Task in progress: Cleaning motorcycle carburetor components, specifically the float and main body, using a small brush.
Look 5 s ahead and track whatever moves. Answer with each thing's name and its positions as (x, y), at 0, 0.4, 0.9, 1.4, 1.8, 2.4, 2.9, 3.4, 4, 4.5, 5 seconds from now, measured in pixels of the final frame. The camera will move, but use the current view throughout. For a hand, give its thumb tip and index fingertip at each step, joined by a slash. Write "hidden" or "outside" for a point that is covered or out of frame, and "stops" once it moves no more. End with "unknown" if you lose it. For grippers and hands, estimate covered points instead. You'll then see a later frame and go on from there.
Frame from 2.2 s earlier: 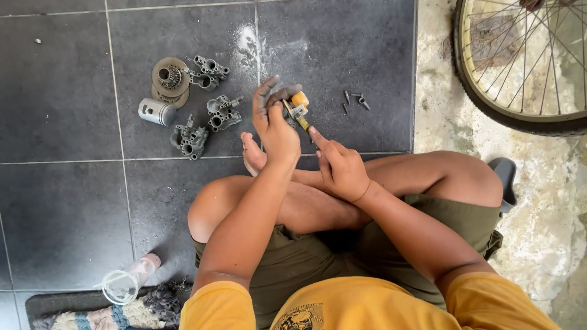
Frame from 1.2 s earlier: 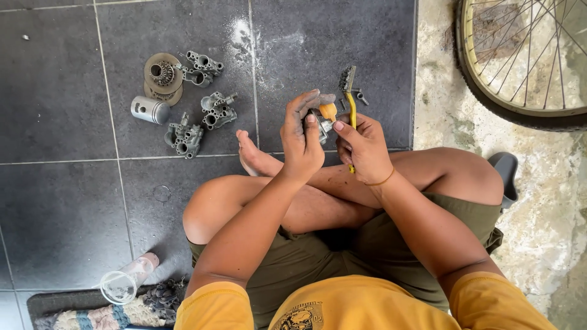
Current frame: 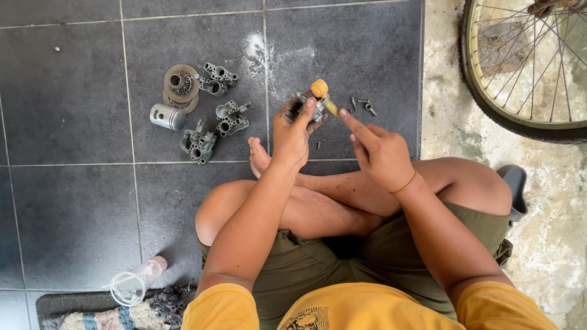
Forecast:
carburetor body with orange float: (313, 102) (312, 102) (310, 102) (310, 102) (309, 103) (310, 106) (315, 105) (314, 105) (323, 107) stops
small yellow wire brush: (339, 115) (341, 114) (336, 112) (330, 120) (332, 123) (337, 115) (334, 122) (340, 121) (382, 112) (356, 132) (361, 127)
left hand: (310, 100)/(312, 95) (311, 98)/(312, 97) (309, 97)/(311, 97) (309, 94)/(310, 98) (308, 94)/(311, 99) (309, 98)/(311, 102) (315, 97)/(316, 98) (312, 99)/(313, 99) (319, 110)/(323, 96) (323, 117)/(323, 103) (329, 124)/(320, 101)
right hand: (357, 135)/(340, 112) (361, 132)/(342, 109) (355, 132)/(337, 109) (348, 140)/(332, 120) (348, 141)/(333, 117) (353, 134)/(337, 112) (351, 139)/(335, 118) (355, 141)/(340, 118) (384, 123)/(370, 115) (364, 138)/(349, 136) (371, 139)/(359, 130)

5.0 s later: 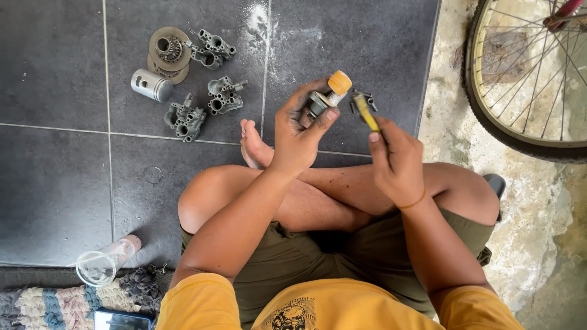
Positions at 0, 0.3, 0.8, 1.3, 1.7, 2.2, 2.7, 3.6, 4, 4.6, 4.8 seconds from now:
carburetor body with orange float: (327, 97) (329, 97) (333, 97) (329, 96) (329, 96) (331, 100) (325, 97) (320, 98) (319, 93) (315, 94) (314, 95)
small yellow wire brush: (370, 119) (368, 127) (370, 122) (357, 125) (352, 126) (341, 118) (347, 120) (341, 123) (343, 113) (338, 119) (337, 124)
left hand: (335, 112)/(328, 86) (338, 116)/(328, 86) (341, 115)/(332, 85) (330, 98)/(330, 79) (326, 98)/(325, 77) (321, 103)/(324, 79) (314, 94)/(325, 79) (315, 90)/(319, 67) (314, 88)/(320, 65) (313, 88)/(317, 68) (310, 84)/(319, 64)
right hand: (379, 134)/(366, 122) (375, 136)/(370, 120) (376, 133)/(373, 116) (362, 136)/(357, 115) (358, 139)/(351, 113) (353, 135)/(344, 108) (359, 138)/(346, 111) (354, 138)/(342, 116) (355, 133)/(340, 111) (349, 132)/(338, 109) (347, 133)/(335, 113)

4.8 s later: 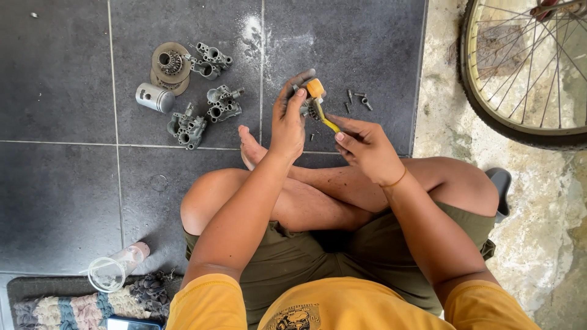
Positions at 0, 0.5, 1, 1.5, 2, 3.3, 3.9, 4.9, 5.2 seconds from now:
carburetor body with orange float: (307, 98) (310, 99) (310, 97) (309, 102) (313, 103) (314, 97) (293, 94) (311, 102) (317, 107)
small yellow wire brush: (331, 125) (333, 125) (354, 109) (332, 128) (339, 125) (333, 123) (335, 123) (335, 128) (333, 132)
left hand: (303, 88)/(310, 69) (304, 90)/(310, 72) (303, 89)/(310, 72) (305, 95)/(307, 69) (307, 91)/(315, 76) (306, 91)/(317, 71) (273, 82)/(293, 77) (304, 101)/(317, 82) (306, 104)/(318, 87)
right hand: (341, 133)/(328, 114) (343, 134)/(329, 115) (362, 121)/(352, 97) (341, 140)/(331, 120) (350, 138)/(338, 116) (345, 137)/(332, 114) (342, 135)/(334, 113) (349, 144)/(335, 119) (346, 145)/(330, 124)

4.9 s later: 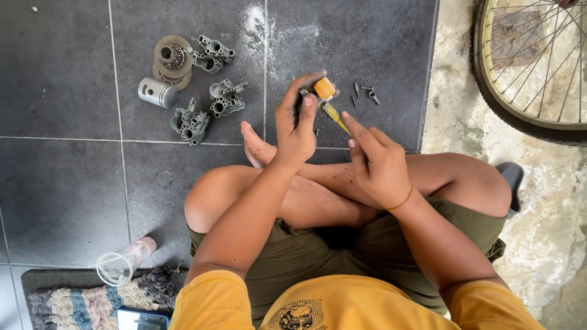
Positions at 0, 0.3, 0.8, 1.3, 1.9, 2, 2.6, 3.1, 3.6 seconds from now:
carburetor body with orange float: (316, 96) (323, 101) (324, 93) (314, 101) (323, 113) (321, 109) (322, 98) (295, 84) (313, 102)
small yellow wire brush: (341, 124) (339, 128) (353, 121) (359, 126) (345, 133) (354, 138) (337, 124) (344, 127) (336, 131)
left hand: (309, 96)/(324, 75) (311, 98)/(324, 80) (311, 94)/(323, 75) (309, 90)/(312, 71) (313, 93)/(326, 90) (301, 89)/(323, 89) (316, 95)/(305, 65) (286, 85)/(268, 57) (309, 105)/(299, 67)
right hand: (356, 141)/(342, 115) (353, 142)/(336, 120) (366, 134)/(352, 111) (370, 141)/(359, 117) (357, 145)/(346, 129) (365, 150)/(355, 136) (350, 148)/(340, 115) (359, 153)/(348, 117) (348, 147)/(338, 121)

